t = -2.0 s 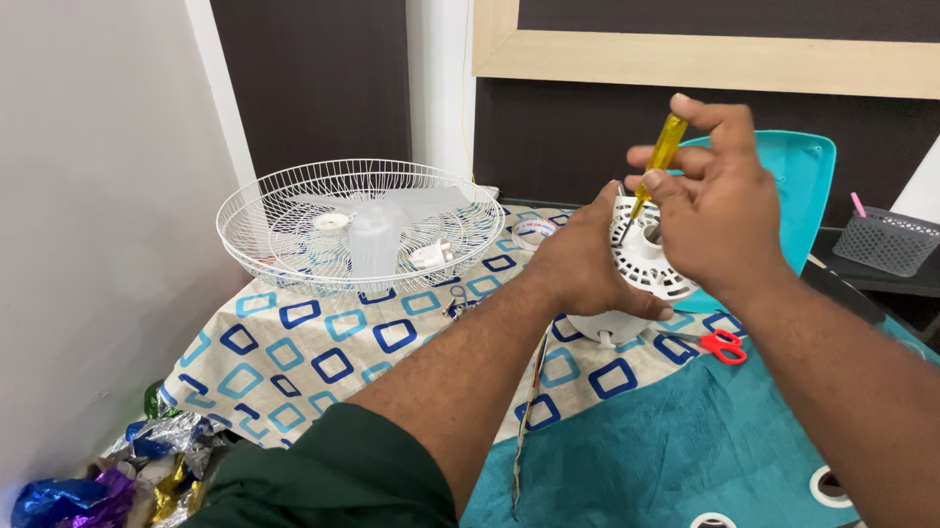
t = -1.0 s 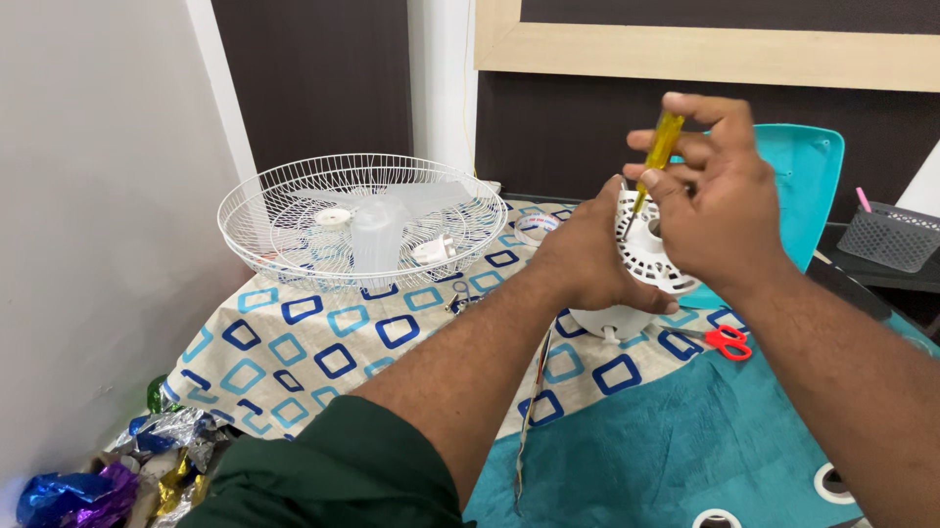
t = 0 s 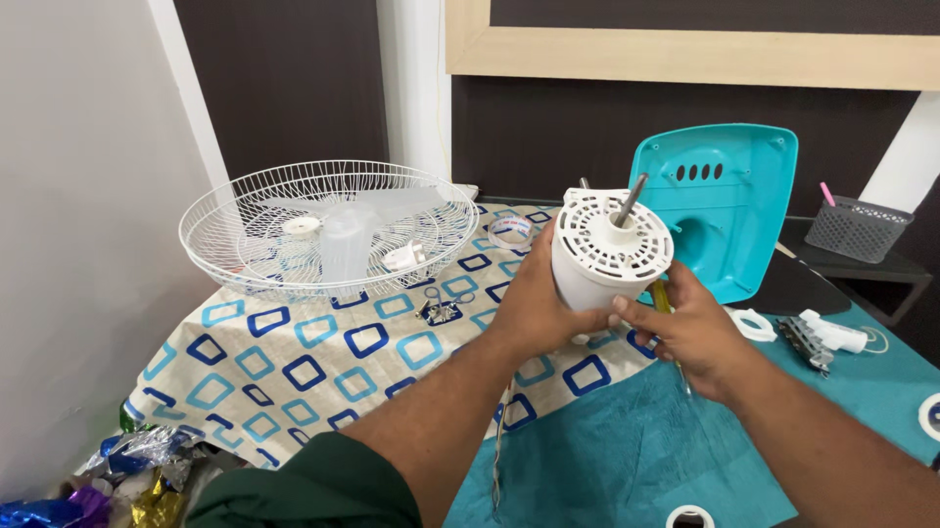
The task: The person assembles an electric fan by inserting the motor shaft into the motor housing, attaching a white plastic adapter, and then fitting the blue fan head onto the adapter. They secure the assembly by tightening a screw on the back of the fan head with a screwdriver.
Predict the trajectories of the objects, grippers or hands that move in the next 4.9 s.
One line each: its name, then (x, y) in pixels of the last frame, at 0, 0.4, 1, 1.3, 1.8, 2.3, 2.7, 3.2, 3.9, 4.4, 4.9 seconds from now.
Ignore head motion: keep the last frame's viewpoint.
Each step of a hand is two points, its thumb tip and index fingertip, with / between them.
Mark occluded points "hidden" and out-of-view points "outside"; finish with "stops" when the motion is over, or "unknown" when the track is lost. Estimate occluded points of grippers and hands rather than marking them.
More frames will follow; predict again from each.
white fan motor housing with wires: (609, 257) (615, 249) (585, 243) (537, 221) (495, 257) (508, 270) (539, 265) (556, 263) (533, 273) (535, 268) (524, 276)
yellow screwdriver: (664, 305) (657, 308) (663, 316) (627, 349) (589, 323) (680, 303) (681, 292) (680, 304) (680, 304) (697, 318) (691, 349)
left hand: (617, 322)/(569, 210) (621, 321)/(568, 233) (602, 266)/(583, 247) (493, 225)/(533, 238) (418, 258)/(498, 262) (453, 248)/(505, 275) (509, 230)/(535, 273) (536, 223)/(559, 276) (505, 240)/(498, 261) (519, 267)/(478, 251) (615, 364)/(610, 340)
right hand: (616, 304)/(637, 261) (609, 299)/(624, 270) (674, 260)/(634, 257) (607, 291)/(587, 290) (560, 340)/(554, 339) (645, 315)/(646, 302) (649, 308)/(660, 289) (652, 322)/(663, 298) (643, 333)/(661, 309) (652, 340)/(694, 329) (663, 364)/(681, 351)

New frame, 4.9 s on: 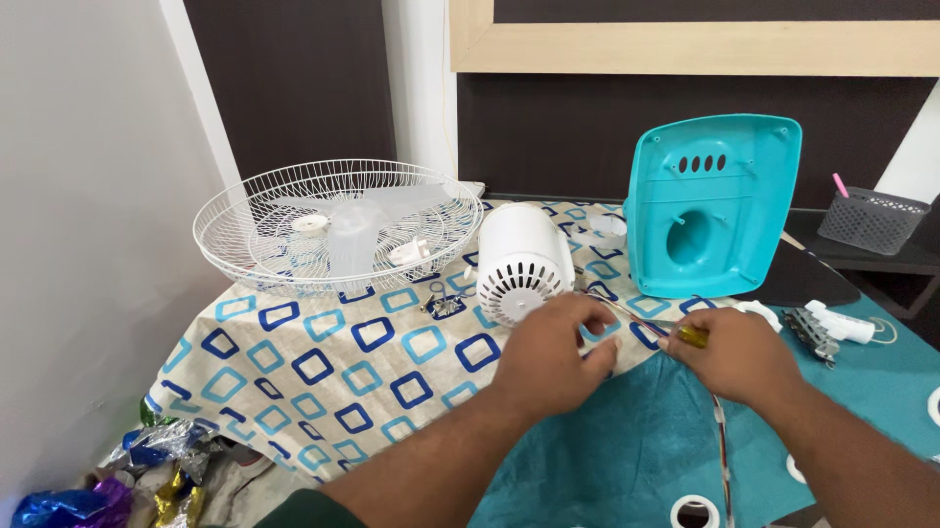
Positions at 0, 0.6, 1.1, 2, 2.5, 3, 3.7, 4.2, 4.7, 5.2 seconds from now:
yellow screwdriver: (690, 336) (668, 324) (691, 339) (716, 336) (733, 298) (699, 345) (734, 337) (722, 390) (701, 337) (710, 317)
white plastic neck adapter: (408, 252) (408, 252) (408, 252) (408, 252) (408, 252) (408, 252) hidden hidden (429, 170) (583, 243)
left hand: (613, 347)/(608, 325) (639, 346)/(656, 280) (625, 292)/(631, 291) (649, 337)/(645, 331) (566, 279)/(469, 239) (565, 281)/(466, 255) (459, 218)/(439, 204) (418, 270)/(415, 250) (429, 196)/(415, 183) (548, 254)/(559, 253)
right hand: (663, 350)/(681, 338) (644, 336)/(649, 326) (655, 352)/(658, 339) (683, 352)/(691, 345) (698, 292)/(694, 300) (663, 290)/(657, 303) (691, 343)/(691, 342) (688, 440)/(685, 410) (667, 349)/(668, 335) (688, 307)/(696, 279)

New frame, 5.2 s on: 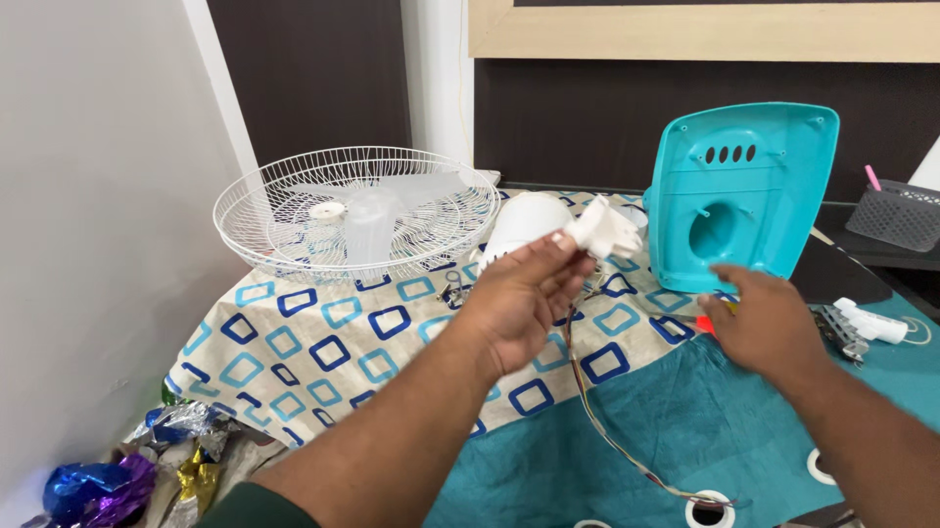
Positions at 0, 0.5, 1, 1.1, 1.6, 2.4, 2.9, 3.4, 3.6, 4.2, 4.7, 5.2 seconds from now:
white fan motor housing with wires: (526, 229) (526, 229) (550, 231) (549, 232) (533, 242) (541, 263) (532, 265) (534, 268) (538, 269) (547, 270) stops
white plastic neck adapter: (604, 229) (656, 281) (657, 282) (656, 280) (664, 274) (670, 275) (657, 260) (634, 259) (632, 259) (625, 291) stops
left hand: (567, 240)/(578, 239) (605, 274)/(580, 240) (567, 291)/(547, 221) (567, 289)/(543, 221) (564, 291)/(520, 229) (575, 328)/(544, 248) (574, 330)/(541, 249) (576, 330)/(543, 248) (576, 331)/(542, 249) (578, 332)/(544, 247) (577, 330)/(541, 247) (582, 325)/(545, 244)
right hand: (707, 297)/(716, 269) (674, 268)/(655, 255) (669, 286)/(669, 278) (668, 283)/(669, 276) (682, 271)/(667, 269) (694, 270)/(684, 263) (665, 259)/(678, 242) (648, 264)/(654, 244) (648, 264)/(651, 240) (643, 312)/(641, 296) (622, 293)/(631, 274) (613, 303)/(615, 293)

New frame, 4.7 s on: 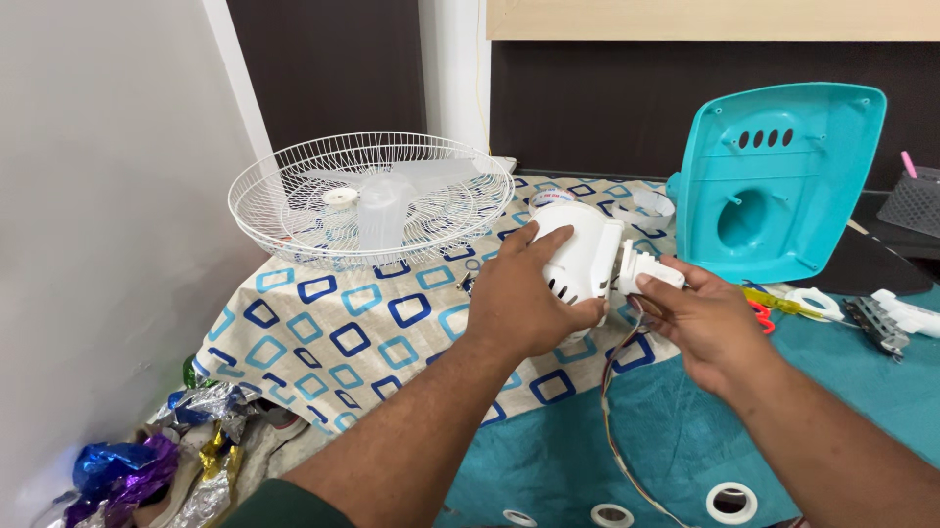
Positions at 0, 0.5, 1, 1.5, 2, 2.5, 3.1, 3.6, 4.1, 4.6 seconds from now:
white fan motor housing with wires: (577, 255) (577, 254) (577, 254) (558, 235) (555, 237) (555, 236) (552, 230) (549, 270) (555, 265) (556, 266)
white plastic neck adapter: (646, 271) (645, 273) (643, 264) (621, 245) (614, 259) (620, 259) (614, 245) stops
left hand: (598, 316)/(561, 231) (603, 311)/(565, 228) (602, 323)/(551, 224) (587, 294)/(547, 214) (589, 299)/(547, 221) (583, 291)/(544, 219) (596, 284)/(532, 223) (603, 228)/(569, 176) (601, 233)/(571, 197) (598, 232)/(569, 199)
right hand: (644, 279)/(653, 260) (634, 289)/(635, 280) (636, 267)/(636, 268) (616, 250)/(612, 247) (633, 252)/(631, 262) (634, 263)/(645, 263) (624, 247)/(622, 237) (616, 251)/(627, 248) (635, 253)/(641, 245) (670, 221)/(704, 202)

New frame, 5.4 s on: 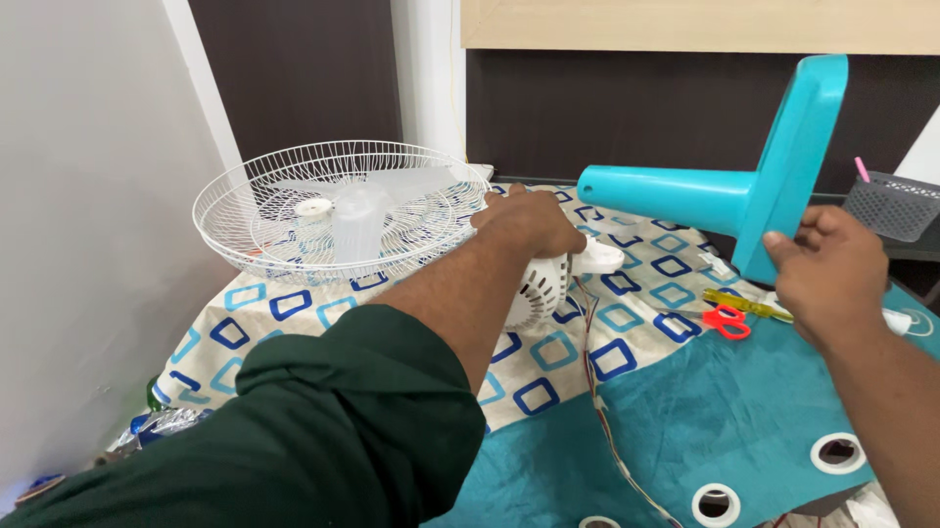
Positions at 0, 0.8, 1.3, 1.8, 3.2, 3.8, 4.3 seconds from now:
yellow screwdriver: (750, 307) (750, 307) (750, 307) (750, 307) (708, 306) (725, 320) (778, 228)
turquoise fan base: (764, 183) (720, 269) (727, 258) (751, 212) (683, 184) stops
red-handled scissors: (721, 320) (721, 320) (721, 320) (721, 320) (728, 309) (750, 314) (806, 231)
right hand: (767, 236)/(776, 219) (770, 307)/(745, 285) (779, 267)/(770, 253) (736, 277)/(765, 261) (717, 327)/(725, 281) (729, 328)/(734, 308) (788, 237)/(812, 220)

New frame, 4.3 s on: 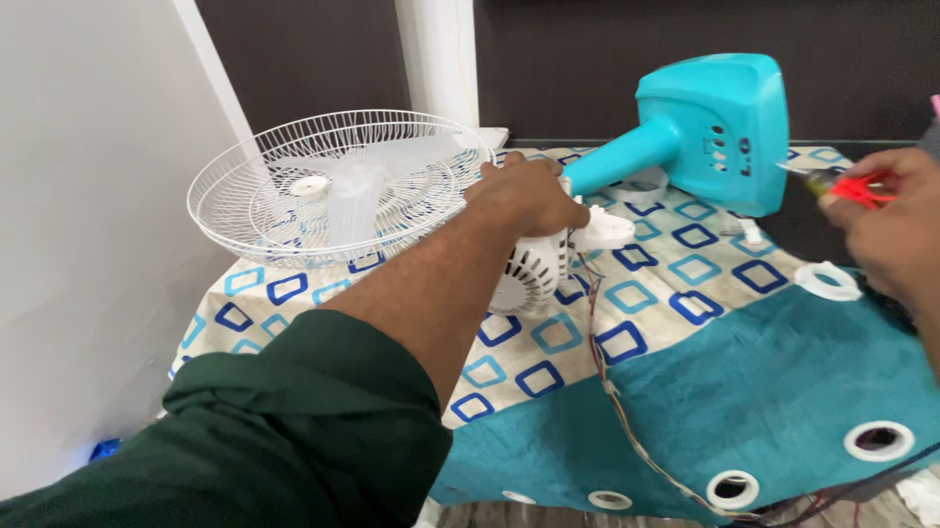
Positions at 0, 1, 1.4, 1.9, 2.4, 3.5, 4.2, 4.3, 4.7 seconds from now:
white fan motor housing with wires: (532, 264) (534, 262) (532, 263) (535, 261) (534, 262) (529, 259) (518, 255) stops
yellow screwdriver: (818, 186) (834, 223) (834, 223) (834, 223) (834, 223) (834, 223) hidden hidden hidden
turquoise fan base: (702, 135) (702, 135) (702, 135) (702, 135) (702, 135) (812, 104) outside (925, 230) (917, 229)
red-handled scissors: (852, 189) (784, 222) stops
dark fan switch assembly: (904, 301) (904, 301) (877, 275) (914, 276) hidden hidden hidden hidden hidden
white plastic part with string loop: (935, 286) (935, 286) (903, 270) (939, 269) hidden hidden hidden hidden hidden
left hand: (586, 221)/(555, 166) (584, 219)/(557, 166) (588, 219)/(560, 171) (586, 221)/(556, 178) (588, 220)/(557, 176) (580, 208)/(545, 170) (568, 209)/(534, 170) stops
right hand: (830, 196)/(860, 175) (880, 161)/(889, 156) (855, 284)/(874, 279) (902, 277)/outside (812, 290)/(838, 280) (853, 125)/(935, 100) outside outside outside

